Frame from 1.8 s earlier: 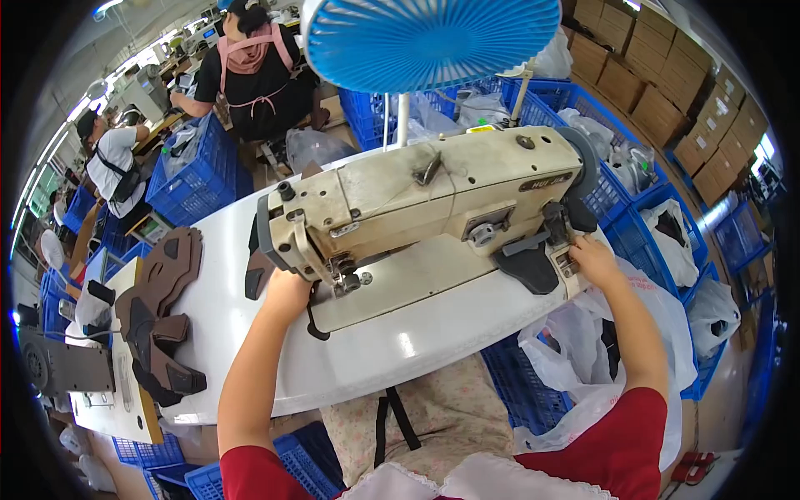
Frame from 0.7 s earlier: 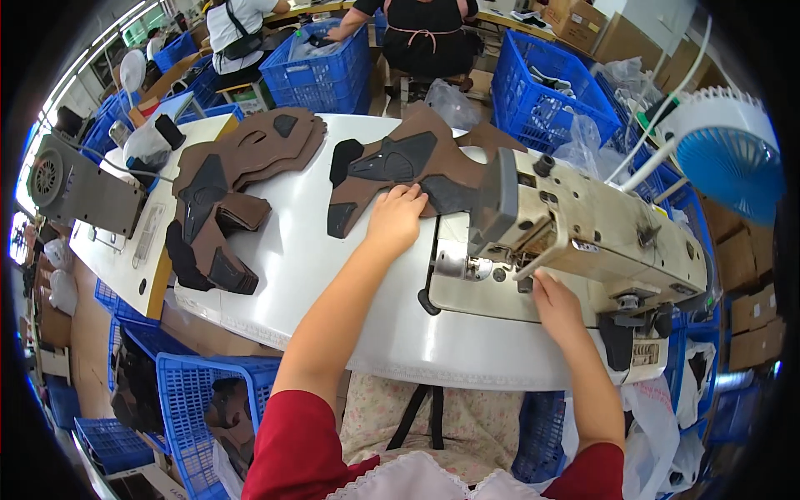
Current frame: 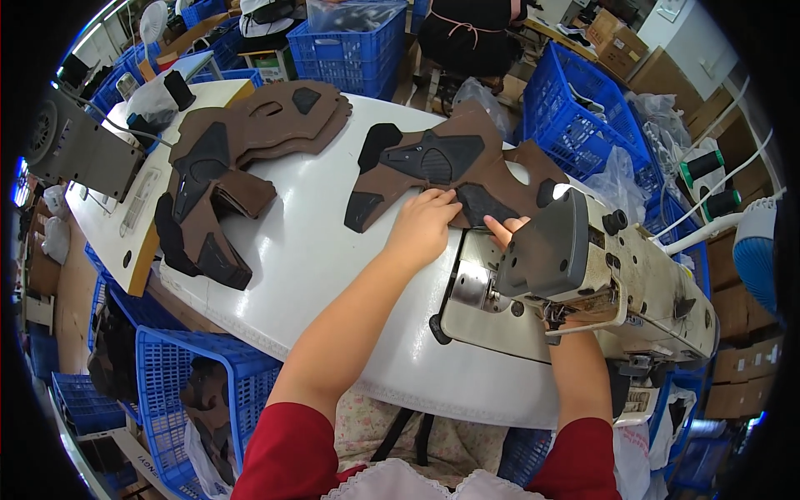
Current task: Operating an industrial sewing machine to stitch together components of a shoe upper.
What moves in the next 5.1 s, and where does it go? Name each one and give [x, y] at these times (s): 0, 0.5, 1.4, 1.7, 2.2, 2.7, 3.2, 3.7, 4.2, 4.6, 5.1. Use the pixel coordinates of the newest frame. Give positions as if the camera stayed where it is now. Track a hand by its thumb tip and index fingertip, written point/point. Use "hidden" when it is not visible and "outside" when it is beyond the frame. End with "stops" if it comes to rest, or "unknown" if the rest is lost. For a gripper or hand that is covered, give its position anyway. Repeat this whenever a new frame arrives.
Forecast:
brown shoe upper with black patches: [452, 169] [454, 170] [379, 168] [363, 189] [364, 185] [364, 184] [363, 183] [383, 137] [271, 393] [348, 474] [374, 397]
black pointed overlay piece: [662, 373] [662, 373] [662, 373] [662, 373] [652, 364] [656, 366] [656, 368] [691, 404] outside outside [457, 383]
orange thread snips: hidden hidden [618, 408] [625, 404] [636, 404] stops
left hand: [438, 222]/[455, 204] [441, 222]/[456, 205] [401, 216]/[404, 199] [395, 223]/[399, 203] [398, 227]/[397, 216] unknown
right hand: [510, 236]/[501, 217] [533, 223]/[513, 214] [603, 406]/[617, 391] [620, 402]/[627, 385] [642, 353]/[655, 357] [646, 351]/[661, 356] [652, 354]/[661, 359] [679, 392]/[679, 398] [508, 492]/[534, 476] [445, 474]/[456, 451] [455, 407]/[460, 393]

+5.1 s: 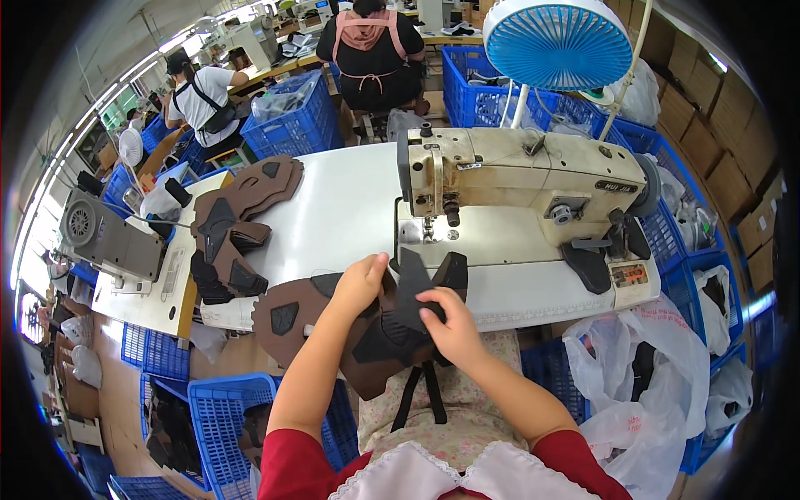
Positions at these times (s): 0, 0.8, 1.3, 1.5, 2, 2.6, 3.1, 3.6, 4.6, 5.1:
brown shoe upper with black patches: [369, 331] [386, 333] [404, 334] [412, 335] [414, 338] [415, 338] [416, 337] [419, 340] [427, 326] [428, 322]
black pointed overlay piece: [411, 285] [403, 285] [416, 279] [417, 277] [417, 267] [418, 264] [418, 262] [418, 259] [418, 248] [418, 247]
left hand: [387, 257]/[383, 276] [416, 271]/[385, 264] [423, 279]/[408, 264] [418, 288]/[417, 265] [417, 287]/[420, 259] [418, 286]/[419, 260] [419, 287]/[427, 259] [422, 288]/[430, 260] [424, 271]/[428, 247] [425, 269]/[429, 244]
right hand: [426, 312]/[423, 298] [453, 278]/[458, 272] [436, 299]/[443, 276] [437, 300]/[441, 277] [436, 301]/[441, 274] [435, 302]/[440, 275] [435, 303]/[439, 275] [435, 302]/[440, 274] [439, 281]/[441, 254] [440, 279]/[442, 253]

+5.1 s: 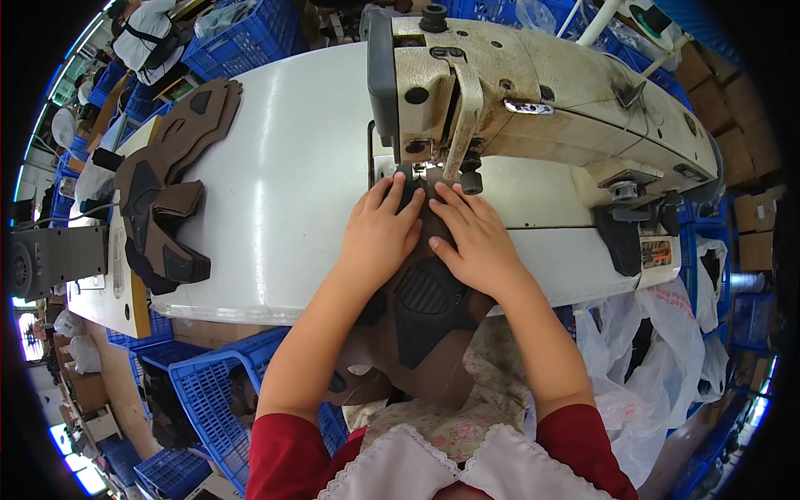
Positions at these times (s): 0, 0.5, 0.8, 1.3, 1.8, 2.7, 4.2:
brown shoe upper with black patches: [419, 300] [418, 299] [417, 297] [415, 298] [412, 298] [408, 298] [409, 280]
left hand: [414, 224]/[419, 189] [411, 222]/[419, 189] [407, 220]/[414, 189] [405, 220]/[412, 189] [406, 218]/[413, 189] [388, 252]/[414, 225] [397, 221]/[411, 211]
right hand: [435, 241]/[438, 203] [432, 240]/[435, 203] [428, 239]/[432, 202] [426, 240]/[431, 203] [426, 239]/[432, 201] [424, 268]/[433, 224] [425, 235]/[421, 221]

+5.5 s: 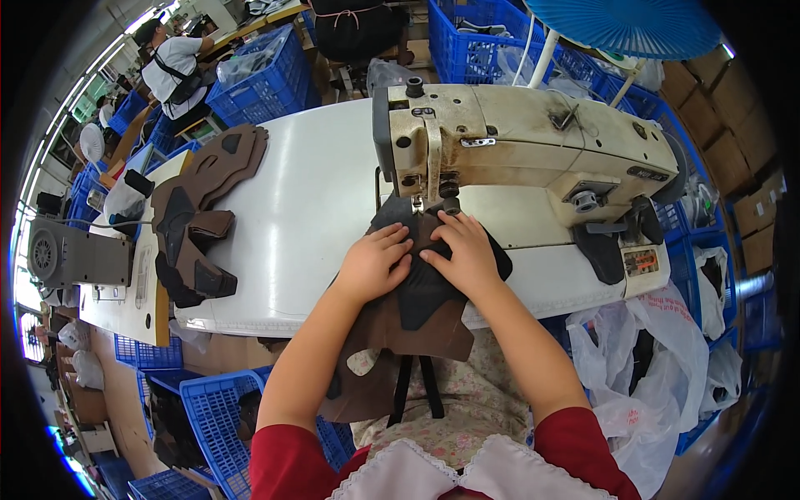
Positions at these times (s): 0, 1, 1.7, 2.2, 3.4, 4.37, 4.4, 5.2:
brown shoe upper with black patches: [412, 297] [407, 274] [410, 266] [410, 267] [468, 261] [470, 254] [469, 254] [478, 260]
black pointed overlay piece: [392, 219] [387, 197] [385, 193] [387, 189] [383, 198] [383, 199] [383, 200] [388, 224]
left hand: [402, 258]/[409, 243] [404, 227]/[408, 217] [403, 218]/[405, 211] [403, 221]/[402, 207] [405, 229]/[401, 211] [383, 235]/[405, 212] [384, 235]/[404, 213] [378, 228]/[393, 220]
right hand: [424, 254]/[438, 239] [433, 226]/[435, 212] [431, 221]/[435, 202] [450, 278]/[455, 265] [544, 367]/[538, 361] [407, 272]/[420, 237] [408, 270]/[420, 237] [420, 267]/[418, 244]

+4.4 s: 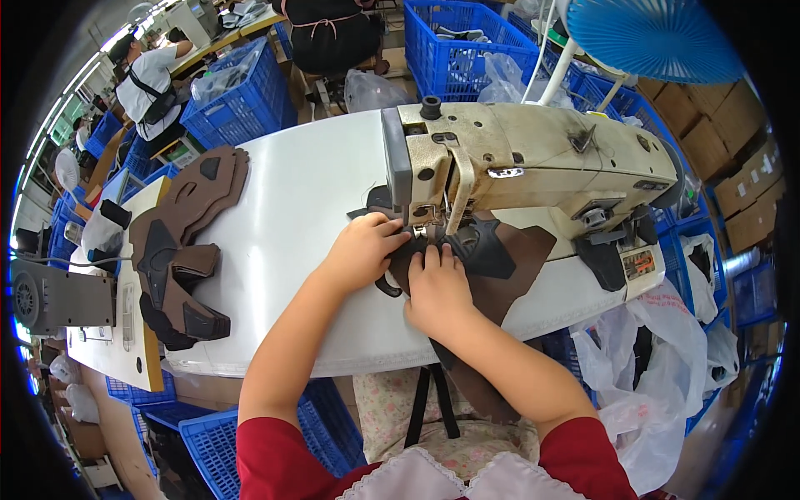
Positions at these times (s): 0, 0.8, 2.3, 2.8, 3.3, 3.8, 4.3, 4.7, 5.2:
black pointed overlay piece: [381, 224] [390, 249] [392, 244] [391, 243] [389, 240] [389, 237] [388, 232] stops
left hand: [385, 261]/[405, 236] [379, 254]/[395, 245] [377, 251]/[395, 237] [375, 243]/[394, 234] [376, 239]/[397, 228] [375, 233]/[393, 225] [375, 225]/[394, 216] stops
right hand: [413, 296]/[423, 260] [427, 293]/[422, 268] [421, 292]/[418, 274] [416, 291]/[413, 272] [411, 288]/[412, 276] [413, 281]/[410, 264] [409, 274]/[408, 256] [404, 277]/[406, 255] [487, 432]/[484, 415]

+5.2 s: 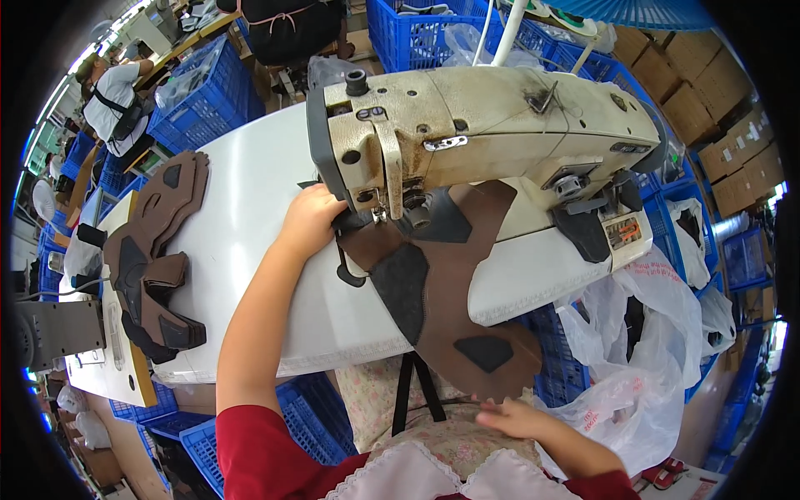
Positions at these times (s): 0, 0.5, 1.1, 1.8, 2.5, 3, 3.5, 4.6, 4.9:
brown shoe upper with black patches: [435, 265] [440, 251] [441, 231] [441, 226] [436, 227] [439, 229] [446, 225] [456, 225] [457, 225]
black pointed overlay piece: [345, 217] [346, 225] [361, 236] [362, 239] [356, 243] [366, 244] stops
left hand: [328, 220]/[347, 205] [325, 227]/[349, 212] [346, 253]/[352, 240] [345, 255]/[354, 235] [342, 257]/[353, 236] [357, 261]/[378, 236] [361, 268]/[378, 238] [357, 257]/[370, 235] [357, 257]/[370, 236]
right hand: [472, 419]/[469, 400] [427, 323]/[490, 251] [444, 228]/[485, 167] [661, 176]/[647, 171] [673, 138]/[666, 137] [398, 270]/[389, 251] [401, 265]/[393, 255] stops

